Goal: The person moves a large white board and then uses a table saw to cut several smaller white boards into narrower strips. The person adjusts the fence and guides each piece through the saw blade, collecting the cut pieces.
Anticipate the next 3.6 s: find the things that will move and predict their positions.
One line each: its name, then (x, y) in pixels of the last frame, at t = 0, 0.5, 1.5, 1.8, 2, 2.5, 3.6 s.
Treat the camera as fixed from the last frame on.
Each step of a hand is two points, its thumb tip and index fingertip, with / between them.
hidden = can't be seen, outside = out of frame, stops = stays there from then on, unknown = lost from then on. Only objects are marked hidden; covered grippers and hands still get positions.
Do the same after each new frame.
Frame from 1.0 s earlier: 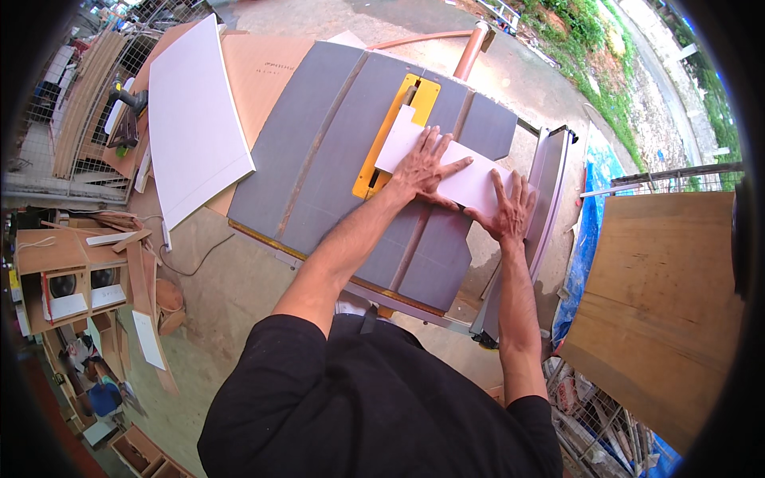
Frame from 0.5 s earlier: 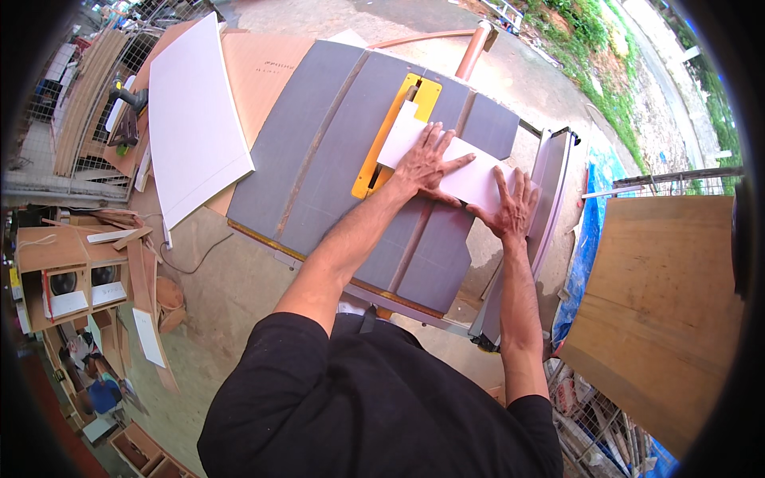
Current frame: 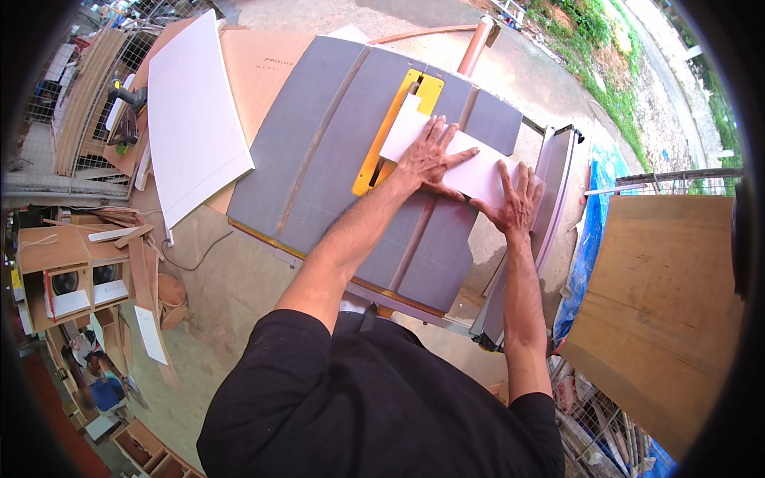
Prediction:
small white board: (461, 158) (461, 157) (464, 149) (461, 143) (465, 135) (466, 137) (379, 392)
left hand: (459, 204)/(480, 149) (459, 204)/(480, 148) (461, 198)/(483, 147) (468, 186)/(482, 144) (478, 212)/(476, 176) (479, 232)/(472, 197) (346, 384)/(369, 354)

